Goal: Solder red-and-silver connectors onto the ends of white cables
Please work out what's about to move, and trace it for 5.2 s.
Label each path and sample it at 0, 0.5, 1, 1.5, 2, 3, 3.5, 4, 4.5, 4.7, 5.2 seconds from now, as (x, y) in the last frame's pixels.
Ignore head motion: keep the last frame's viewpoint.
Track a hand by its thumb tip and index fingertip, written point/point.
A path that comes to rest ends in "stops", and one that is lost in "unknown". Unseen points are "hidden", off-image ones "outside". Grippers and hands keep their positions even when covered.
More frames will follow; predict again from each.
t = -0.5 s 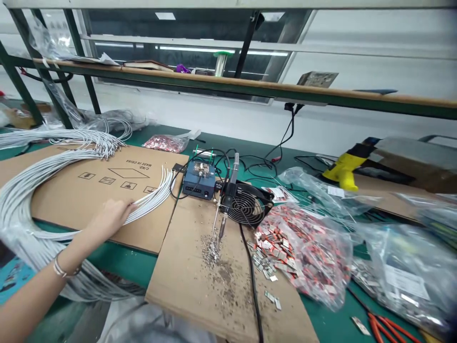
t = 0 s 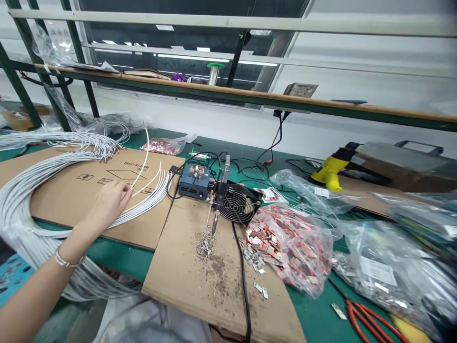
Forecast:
white cable: (137, 178) (127, 299) (129, 314) (133, 311) (118, 307) (130, 307) (132, 305) (132, 302) (137, 300) (134, 298) (133, 291)
left hand: (134, 190)/(132, 195) (239, 340)/outside outside (211, 339)/outside outside (207, 332)/outside (207, 331)/outside (203, 323)/(199, 342) (212, 325)/outside (214, 323)/outside (208, 318)/(198, 335)

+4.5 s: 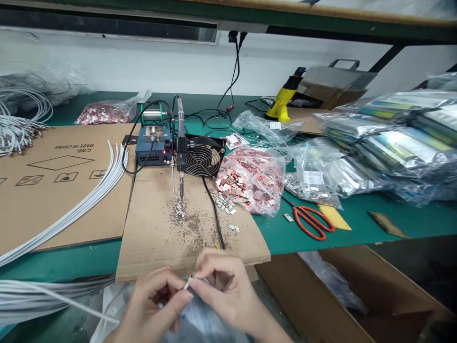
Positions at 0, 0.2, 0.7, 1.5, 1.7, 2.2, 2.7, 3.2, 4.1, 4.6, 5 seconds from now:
white cable: (96, 313) (91, 314) (87, 309) (129, 280) (136, 261) (142, 239) (140, 244) (145, 240) stops
red-and-silver connector: hidden hidden hidden hidden hidden hidden (213, 192) (185, 202) stops
left hand: (192, 287)/(186, 305) (192, 287)/(187, 302) (184, 289)/(182, 299) (170, 238)/(164, 242) (176, 216)/(167, 227) (179, 209)/(170, 212) (179, 206)/(173, 214) (183, 206)/(181, 213) stops
right hand: (190, 281)/(196, 294) (192, 283)/(191, 289) (207, 258)/(207, 253) (230, 188)/(230, 194) (231, 189)/(229, 192) (227, 190)/(227, 191) (213, 194)/(216, 197) (182, 202)/(185, 204) stops

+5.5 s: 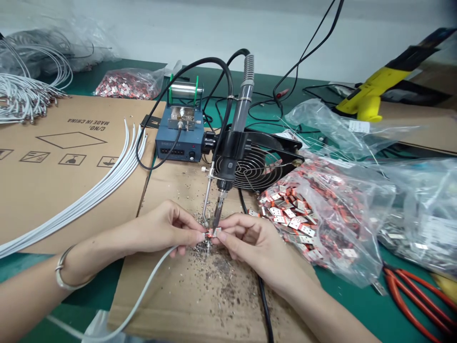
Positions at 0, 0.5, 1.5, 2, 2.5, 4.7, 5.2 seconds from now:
left hand: (208, 240)/(209, 248) (210, 238)/(211, 247) (209, 238)/(202, 242) (212, 239)/(200, 243) (209, 237)/(198, 242) (126, 95)/(129, 114) unknown

